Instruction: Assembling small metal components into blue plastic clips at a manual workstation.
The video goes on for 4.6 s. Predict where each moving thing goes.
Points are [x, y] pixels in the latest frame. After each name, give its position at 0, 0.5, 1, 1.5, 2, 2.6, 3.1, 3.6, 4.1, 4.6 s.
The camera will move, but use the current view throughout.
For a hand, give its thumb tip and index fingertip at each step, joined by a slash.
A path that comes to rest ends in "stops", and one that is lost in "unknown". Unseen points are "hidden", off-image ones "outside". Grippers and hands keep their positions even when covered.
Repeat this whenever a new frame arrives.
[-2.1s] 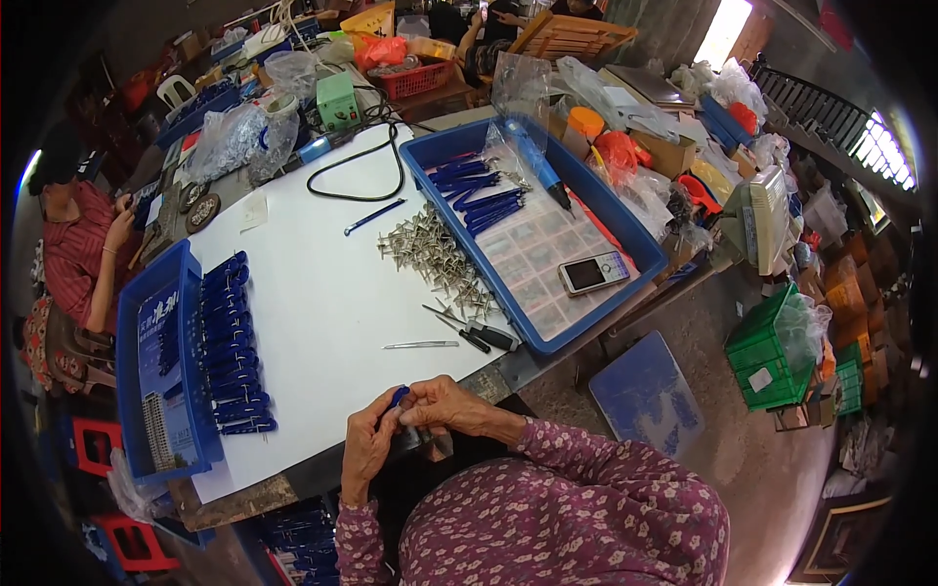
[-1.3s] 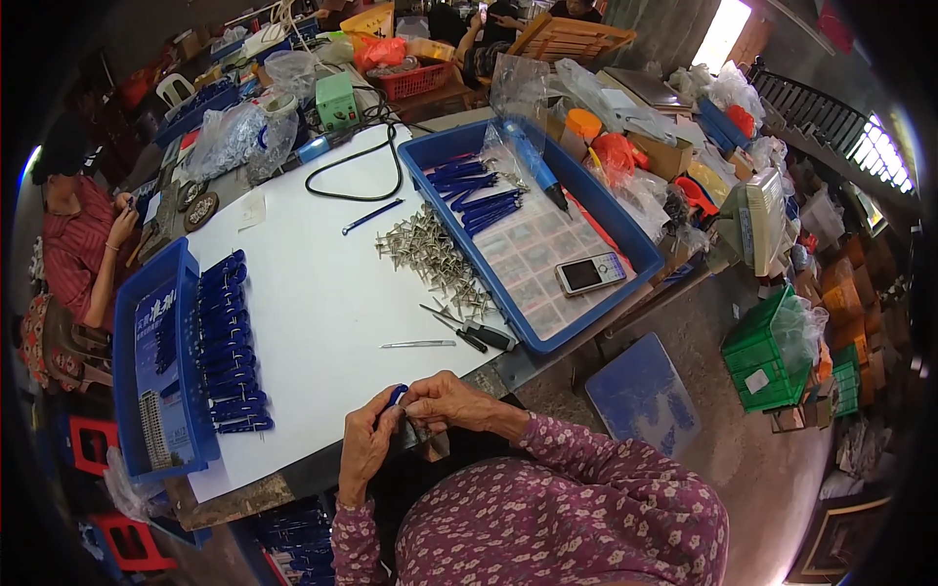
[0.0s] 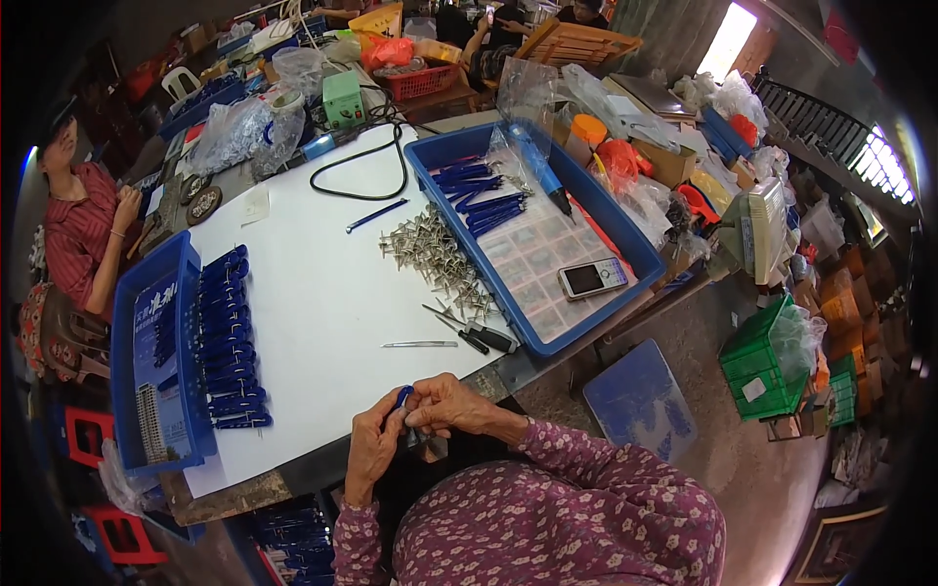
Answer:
blue plastic compass leg: [400, 400] [394, 398] [392, 398] [392, 396] [393, 395] [389, 391] [382, 404] [379, 422] [374, 405] [345, 372]
threaded metal spindle with thumbwheel: hidden hidden hidden hidden hidden [399, 395] [393, 396] [395, 406] [384, 368] [378, 369]
left hand: [402, 409]/[405, 391] [398, 406]/[401, 385] [393, 407]/[397, 388] [391, 407]/[397, 388] [392, 403]/[393, 383] [390, 403]/[394, 392] [391, 409]/[387, 406] [374, 405]/[380, 391] [360, 396]/[368, 370] [323, 391]/[346, 364]
right hand: [408, 417]/[409, 418] [406, 410]/[408, 417] [401, 413]/[403, 417] [401, 411]/[405, 418] [402, 409]/[400, 411] [399, 397]/[399, 391] [391, 406]/[387, 398] [393, 396]/[390, 399] [385, 373]/[390, 374] [379, 388]/[372, 379]

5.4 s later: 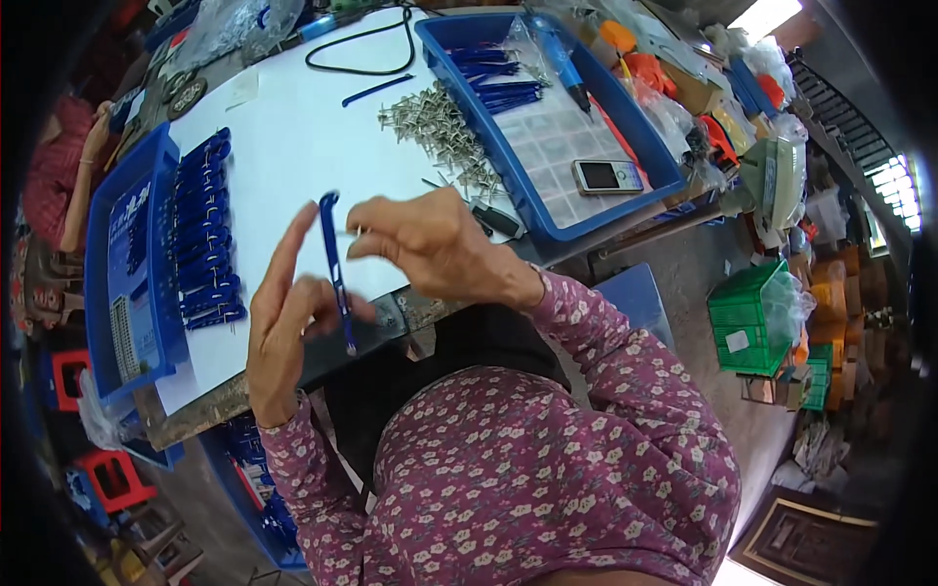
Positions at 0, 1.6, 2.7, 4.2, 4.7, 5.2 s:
blue plastic compass leg: [336, 270] [345, 297] [315, 305] [336, 292] stops
threaded metal spindle with thumbwheel: [356, 233] [365, 294] [330, 283] [344, 265] stops
blue plastic compass leg: hidden [488, 110] [544, 97] [390, 268] [386, 272] [379, 276]
left hand: [313, 264]/[309, 219] [356, 298]/[355, 274] [325, 289]/[339, 267] [349, 266]/[362, 256] [343, 268]/[357, 256] [342, 271]/[355, 258]
right hand: [356, 255]/[356, 229] [501, 111]/[492, 101] [536, 69]/[532, 79] [379, 240]/[353, 246] [375, 246]/[356, 247] [371, 254]/[358, 250]

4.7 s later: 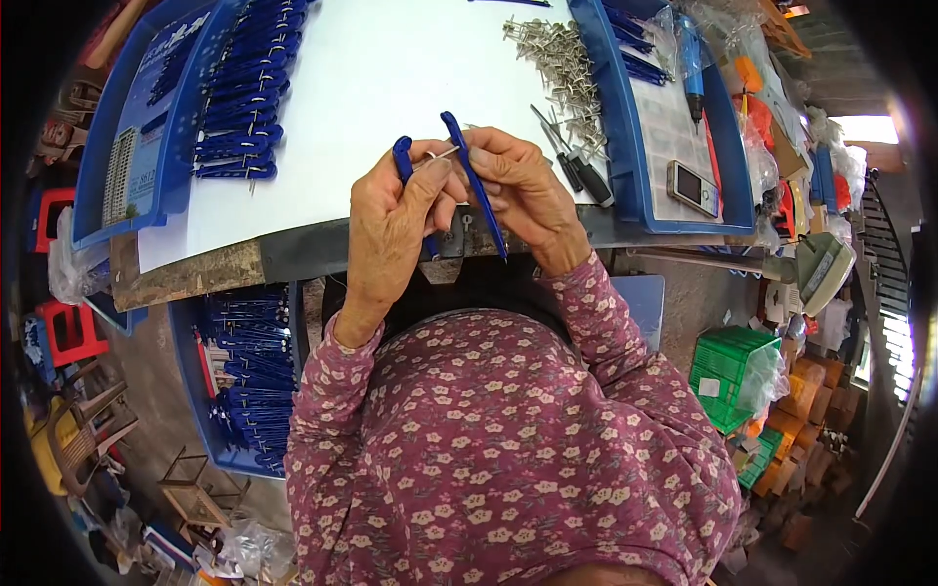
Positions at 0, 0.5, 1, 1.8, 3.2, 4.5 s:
blue plastic compass leg: [410, 186] [409, 186] [407, 191] [422, 212] [428, 177] [423, 194]
threaded metal spindle with thumbwheel: [434, 158] [432, 159] [429, 165] [451, 168] [452, 165] [458, 151]
left hand: [442, 159]/[456, 152] [436, 161]/[450, 154] [431, 165]/[447, 159] [454, 175]/[464, 170] [460, 166]/[461, 171] [458, 148]/[465, 151]
right hand: [477, 150]/[450, 142] [472, 157]/[454, 147] [469, 161]/[454, 155] [478, 163]/[472, 156] [474, 170]/[466, 160] [490, 154]/[476, 113]

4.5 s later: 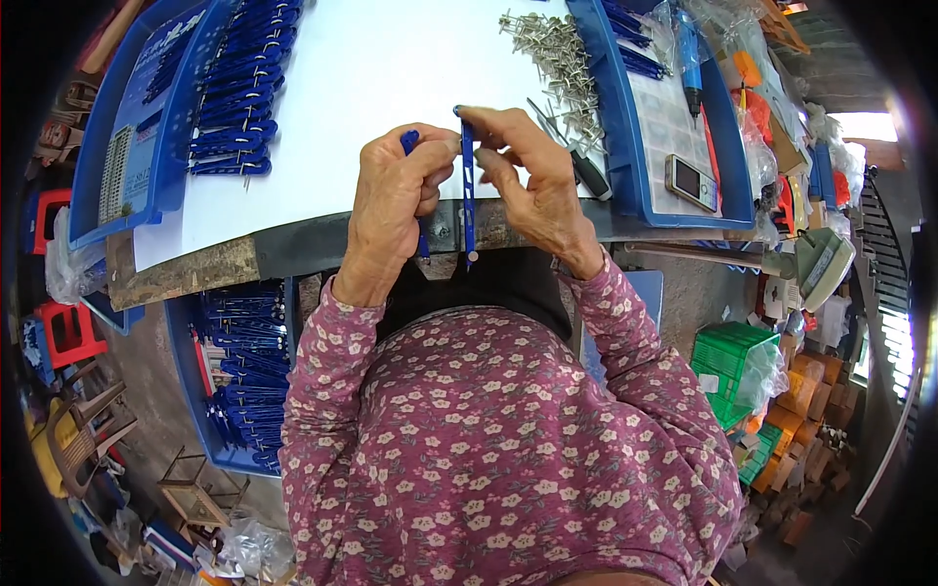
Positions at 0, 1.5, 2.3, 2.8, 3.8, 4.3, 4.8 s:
blue plastic compass leg: [416, 188] [427, 103] [420, 79] [446, 94] [417, 86] [448, 103] [458, 100]
threaded metal spindle with thumbwheel: [451, 144] hidden hidden hidden [443, 83] hidden hidden
blue plastic compass leg: [467, 185] [454, 59] [472, 71] [498, 124] [479, 120] [521, 122] [495, 61]
left hand: [451, 140]/[459, 144] [443, 104]/[436, 106] [467, 82]/[461, 99] [476, 92]/[464, 97] [446, 81]/[439, 91] [467, 103]/[461, 108] [483, 97]/[471, 104]
right hand: [484, 147]/[469, 106] [461, 90]/[453, 105] [502, 116]/[480, 67] [488, 79]/[499, 103] [476, 99]/[453, 80] [499, 118]/[483, 101] [499, 79]/[504, 129]

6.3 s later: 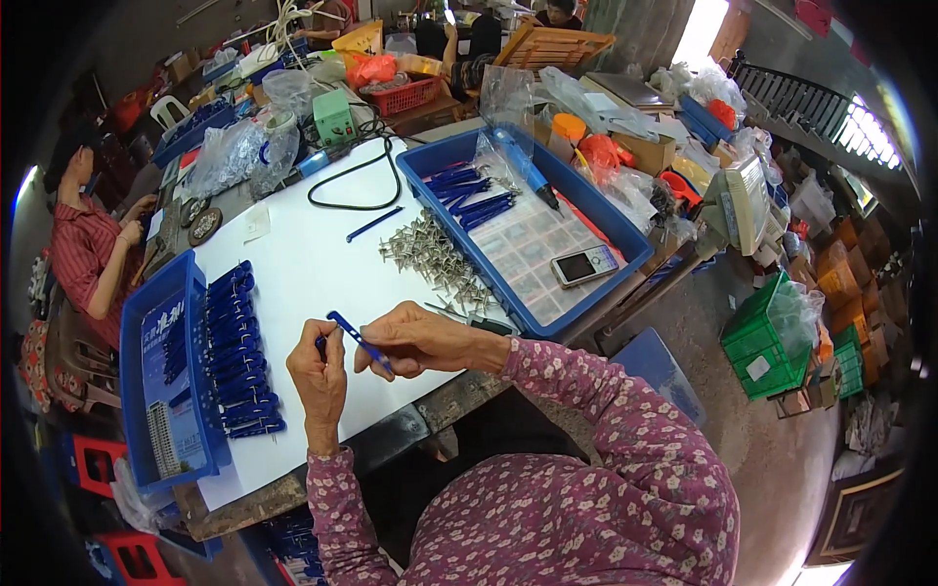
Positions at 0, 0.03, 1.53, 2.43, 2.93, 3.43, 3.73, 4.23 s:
blue plastic compass leg: [321, 346] [323, 347] [362, 369] [370, 384] [378, 394] [384, 411] [388, 415] [391, 416]
threaded metal spindle with thumbwheel: hidden hidden [375, 339] [371, 354] [375, 364] [370, 383] [365, 396] [367, 398]
blue plastic compass leg: [359, 340] [358, 337] [400, 349] [402, 364] [406, 369] [384, 374] [368, 396] [371, 398]
left hand: [337, 330]/[336, 339] [339, 331]/[337, 340] [369, 342]/[373, 340] [366, 361]/[372, 341] [371, 369]/[380, 353] [360, 387]/[375, 370] [355, 403]/[370, 382] [361, 404]/[369, 384]
right hand: [365, 329]/[368, 369] [366, 325]/[367, 368] [385, 338]/[393, 359] [389, 357]/[395, 372] [398, 368]/[394, 370] [393, 389]/[393, 385] [381, 411]/[387, 405] [385, 413]/[386, 407]

